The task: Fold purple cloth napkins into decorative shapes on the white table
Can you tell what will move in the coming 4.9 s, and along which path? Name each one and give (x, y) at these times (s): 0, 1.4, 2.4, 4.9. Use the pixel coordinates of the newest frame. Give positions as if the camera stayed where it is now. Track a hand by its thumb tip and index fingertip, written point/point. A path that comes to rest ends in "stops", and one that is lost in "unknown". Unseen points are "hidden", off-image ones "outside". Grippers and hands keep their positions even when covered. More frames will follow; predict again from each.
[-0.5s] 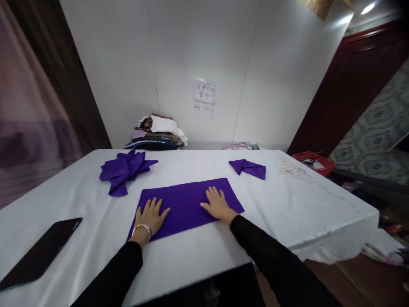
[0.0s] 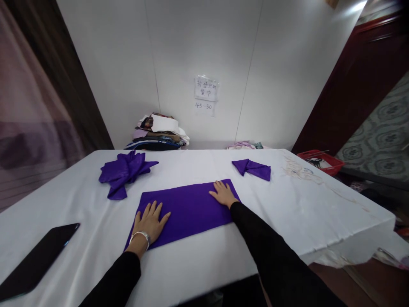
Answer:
left hand: (168, 214)/(161, 203) (161, 208)/(154, 198) (166, 209)/(157, 200) unknown
right hand: (209, 192)/(213, 184) (222, 189)/(225, 181) (225, 199)/(229, 191) (230, 202)/(234, 193)

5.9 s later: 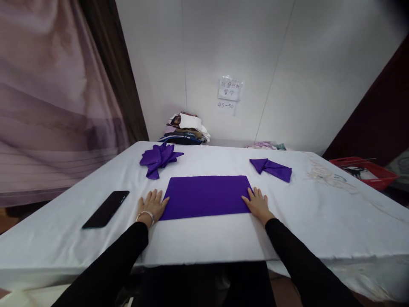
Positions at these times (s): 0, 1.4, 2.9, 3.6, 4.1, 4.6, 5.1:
left hand: (166, 198)/(160, 191) (218, 193)/(213, 184) (171, 182)/(167, 178) (205, 200)/(200, 191) (175, 200)/(170, 192) (168, 205)/(164, 198) (164, 208)/(164, 199)
right hand: (242, 197)/(246, 189) (240, 182)/(243, 177) (234, 184)/(238, 178) (233, 187)/(239, 180) (244, 199)/(247, 191) (255, 201)/(257, 194) (255, 202)/(257, 195)

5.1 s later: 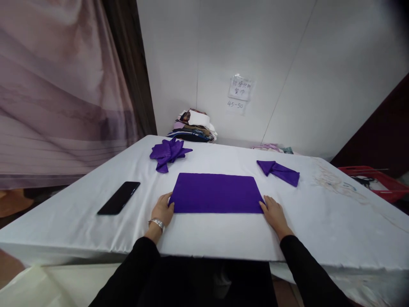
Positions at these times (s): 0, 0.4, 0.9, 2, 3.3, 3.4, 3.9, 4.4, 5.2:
purple rectangular cloth napkin: (217, 193) (218, 193) (220, 193) (230, 190) (243, 191) stops
left hand: (172, 202)/(173, 192) (174, 200)/(173, 192) (178, 199)/(177, 189) (185, 201)/(185, 194) (221, 210)/(225, 199) (222, 210)/(225, 199) (222, 209)/(225, 205) (225, 209)/(226, 208) (227, 208)/(228, 210)
right hand: (262, 203)/(263, 197) (229, 214)/(227, 202) (175, 214)/(179, 195) (232, 192)/(235, 194) (258, 191)/(256, 191) (261, 189)/(258, 189) (267, 207)/(265, 200) (268, 204)/(262, 196) (267, 206)/(263, 204)

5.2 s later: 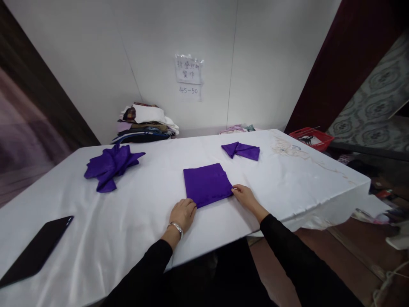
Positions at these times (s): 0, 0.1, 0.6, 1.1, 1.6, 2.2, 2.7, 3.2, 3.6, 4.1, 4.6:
right hand: (233, 190)/(231, 189) (233, 187)/(231, 185) (217, 174)/(216, 171) (218, 176)/(217, 175) (208, 189)/(206, 184) (201, 175)/(201, 174) (203, 183)/(201, 170) (215, 180)/(208, 167) (219, 166)/(215, 158) (208, 173)/(206, 165) (205, 177)/(205, 169)

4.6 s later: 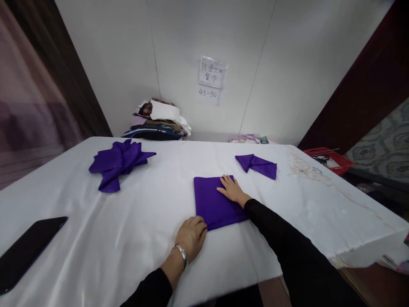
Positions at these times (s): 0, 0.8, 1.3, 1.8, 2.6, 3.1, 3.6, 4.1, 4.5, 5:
left hand: (205, 228)/(208, 230) (204, 228)/(208, 224) (202, 227)/(204, 227) (201, 229)/(203, 229) (212, 233)/(213, 228) (235, 240)/(227, 217) (236, 243)/(228, 216) (234, 242)/(228, 215) (234, 242)/(229, 217) (231, 237)/(226, 215)
right hand: (216, 190)/(218, 180) (259, 221)/(252, 215) (254, 214)/(247, 212) (254, 218)/(248, 216) (238, 238)/(237, 219) (234, 233)/(232, 215) (193, 207)/(190, 194) (186, 187)/(189, 177) (204, 217)/(202, 200) (252, 201)/(250, 194)

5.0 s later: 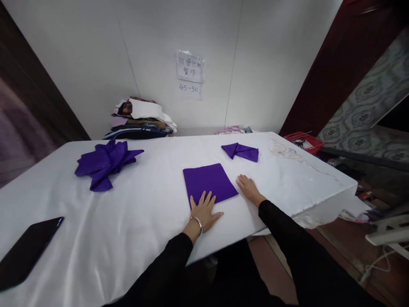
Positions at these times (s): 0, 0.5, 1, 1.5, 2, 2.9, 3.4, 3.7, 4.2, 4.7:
left hand: (221, 211)/(216, 196) (214, 201)/(215, 199) (223, 198)/(223, 195) (227, 195)/(228, 195) (232, 203)/(231, 197) (216, 207)/(211, 193) (220, 207)/(212, 194) (220, 208)/(212, 194) unknown
right hand: (237, 182)/(236, 177) (241, 195)/(237, 191) (238, 194)/(235, 192) (239, 193)/(235, 194) (242, 200)/(237, 197) (211, 208)/(207, 193) (205, 190)/(204, 179) (188, 198)/(183, 189) (183, 180)/(183, 172) (195, 195)/(193, 183)

